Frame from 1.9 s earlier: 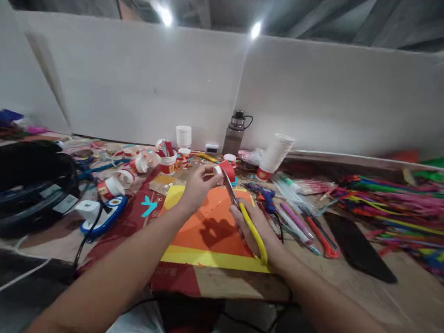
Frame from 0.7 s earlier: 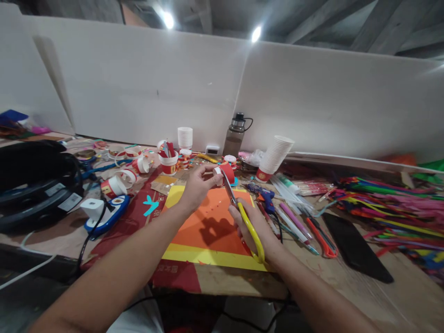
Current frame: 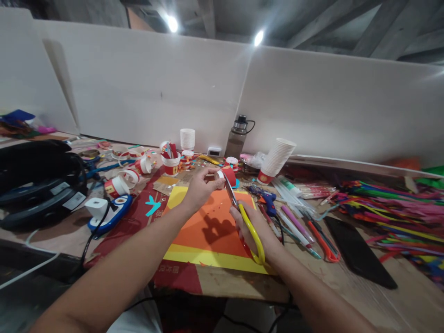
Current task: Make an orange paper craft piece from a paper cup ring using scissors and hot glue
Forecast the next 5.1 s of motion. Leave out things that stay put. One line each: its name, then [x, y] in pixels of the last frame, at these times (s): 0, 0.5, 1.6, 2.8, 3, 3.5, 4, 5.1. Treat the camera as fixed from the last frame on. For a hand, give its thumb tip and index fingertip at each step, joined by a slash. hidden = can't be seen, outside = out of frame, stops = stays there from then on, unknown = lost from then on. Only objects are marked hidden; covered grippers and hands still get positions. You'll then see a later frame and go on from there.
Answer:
white paper cup base: [220, 176] [220, 174] [220, 177] [221, 181] [221, 181] [220, 179] [219, 184] [216, 187]
red paper cup ring: [229, 177] [227, 169] [229, 175] [231, 179] [231, 179] [232, 178] [233, 181] [228, 200]
left hand: [226, 179]/[221, 172] [226, 178]/[220, 172] [225, 179]/[221, 172] [226, 186]/[224, 177] [225, 185]/[223, 177] [222, 183]/[223, 174] [222, 188]/[225, 182] [218, 195]/[219, 186]
right hand: [230, 206]/[235, 217] [229, 211]/[234, 218] [232, 211]/[235, 221] [235, 208]/[236, 219] [234, 210]/[236, 220] [234, 218]/[231, 214] stops

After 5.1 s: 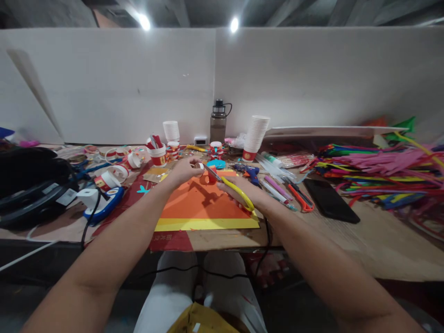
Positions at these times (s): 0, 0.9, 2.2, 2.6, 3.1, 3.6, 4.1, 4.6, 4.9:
yellow-handled scissors: [228, 184] [244, 165] [246, 163] [246, 163] [245, 163] [241, 164] [245, 162] [242, 163] [240, 163]
white paper cup base: [201, 166] [181, 156] [186, 165] [182, 157] [184, 157] [182, 156] [177, 157] [166, 143] [162, 142]
left hand: [203, 173]/[203, 166] [178, 147]/[185, 152] [186, 153]/[185, 157] [175, 148]/[185, 154] [180, 149]/[184, 153] [176, 147]/[186, 152] [173, 148]/[181, 152] [158, 132]/[169, 136] [147, 127]/[168, 134]
right hand: [215, 187]/[218, 189] [232, 163]/[231, 158] [235, 165]/[236, 159] [235, 164]/[236, 158] [235, 164]/[236, 160] [230, 167]/[233, 161] [233, 164]/[236, 159] [230, 165]/[234, 159] [230, 167]/[232, 161]

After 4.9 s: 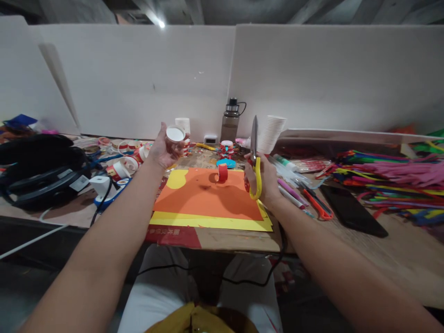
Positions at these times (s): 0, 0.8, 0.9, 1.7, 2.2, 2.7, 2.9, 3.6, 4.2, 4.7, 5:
yellow-handled scissors: [255, 161] [256, 155] [250, 149] [237, 162] stops
white paper cup base: [175, 135] [196, 143] [201, 145] [209, 144] [212, 142] [219, 143] [219, 142] [221, 145] stops
left hand: [162, 120]/[181, 128] [191, 131]/[202, 139] [195, 133]/[206, 140] [207, 146]/[211, 132] [207, 140]/[211, 133] [213, 142]/[217, 133] [215, 145]/[215, 130] [221, 151]/[219, 135] stops
right hand: [244, 165]/[246, 159] [240, 153]/[242, 145] [235, 148]/[236, 141] [226, 167]/[226, 163] [229, 165]/[230, 162] [234, 164]/[235, 159] [234, 166]/[234, 160] [236, 166]/[234, 159] [230, 164]/[235, 155] stops

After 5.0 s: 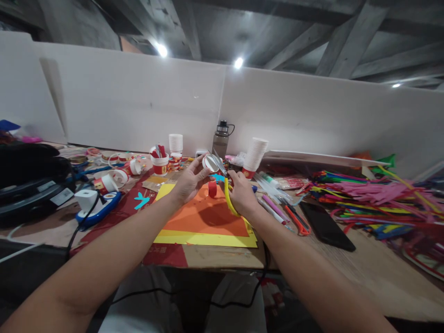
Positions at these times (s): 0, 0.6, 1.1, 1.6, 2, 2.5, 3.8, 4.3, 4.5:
left hand: [210, 168]/[209, 154] [209, 165]/[210, 156] [206, 163]/[209, 158] [207, 165]/[213, 164] [200, 159]/[209, 162] [200, 158]/[208, 160] [198, 155]/[208, 162] [193, 151]/[206, 160] [192, 150]/[206, 158]

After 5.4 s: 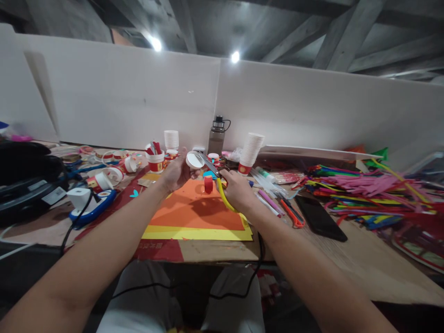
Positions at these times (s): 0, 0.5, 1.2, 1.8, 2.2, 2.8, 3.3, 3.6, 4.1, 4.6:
left hand: [186, 146]/[200, 157] [193, 151]/[202, 159] [190, 148]/[201, 159] [193, 151]/[203, 160] [191, 148]/[201, 162] [190, 148]/[202, 159] [189, 146]/[201, 162] [185, 145]/[201, 160] [190, 148]/[203, 165] [185, 146]/[198, 169]

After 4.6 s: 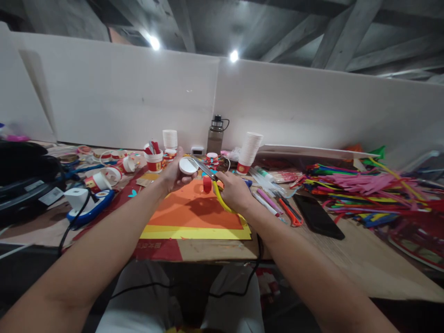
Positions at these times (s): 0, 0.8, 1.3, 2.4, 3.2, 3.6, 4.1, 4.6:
yellow-handled scissors: [214, 179] [225, 172] [221, 172] [217, 176] [221, 174] [221, 173] [219, 175] [218, 177]
white paper cup base: [188, 166] [203, 164] [200, 161] [197, 167] [204, 166] [203, 164] [198, 161] [198, 165]
left hand: [184, 145]/[196, 168] [205, 174]/[206, 156] [194, 155]/[205, 157] [193, 152]/[201, 165] [201, 163]/[206, 157] [206, 173]/[203, 155] [193, 154]/[201, 157] [195, 153]/[204, 162]
right hand: [216, 185]/[214, 179] [221, 175]/[221, 174] [214, 178]/[218, 168] [215, 181]/[216, 171] [214, 177]/[217, 172] [214, 177]/[216, 173] [213, 180]/[218, 168] [214, 181]/[216, 171]

